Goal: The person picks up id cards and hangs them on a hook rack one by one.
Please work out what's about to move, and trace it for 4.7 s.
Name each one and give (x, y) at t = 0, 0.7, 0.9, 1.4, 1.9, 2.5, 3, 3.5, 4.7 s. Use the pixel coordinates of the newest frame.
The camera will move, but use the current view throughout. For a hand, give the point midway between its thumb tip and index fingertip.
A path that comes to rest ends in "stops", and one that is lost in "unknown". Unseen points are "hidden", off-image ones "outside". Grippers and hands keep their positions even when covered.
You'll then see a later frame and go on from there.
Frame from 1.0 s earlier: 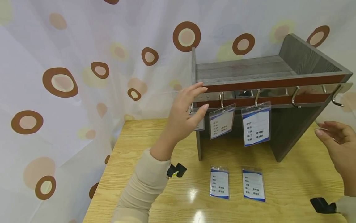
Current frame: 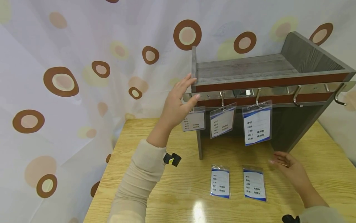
blue and white ID card in clear holder: (255, 184) (255, 184) (255, 184) (255, 184) (254, 184) (253, 184) (252, 184) (256, 186) (275, 167)
right hand: (273, 155) (263, 168) (262, 168) (257, 169) (256, 172) (255, 172) (257, 173) (262, 171) (283, 152)

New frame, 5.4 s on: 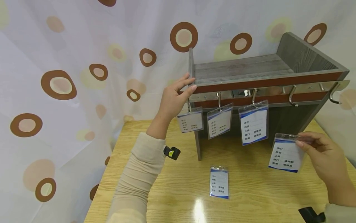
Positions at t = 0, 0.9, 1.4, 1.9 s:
blue and white ID card in clear holder: (288, 153) (290, 131) (291, 125) (294, 128)
right hand: (295, 137) (303, 113) (302, 105) (300, 104)

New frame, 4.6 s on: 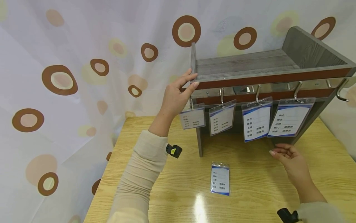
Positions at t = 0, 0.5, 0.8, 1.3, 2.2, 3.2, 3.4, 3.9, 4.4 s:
blue and white ID card in clear holder: (220, 180) (220, 180) (220, 180) (220, 180) (221, 179) (222, 182) (224, 181) (233, 178) (244, 175)
right hand: (275, 148) (249, 156) (239, 160) (229, 163) (225, 167) (229, 165) (230, 164) (237, 159) (250, 156)

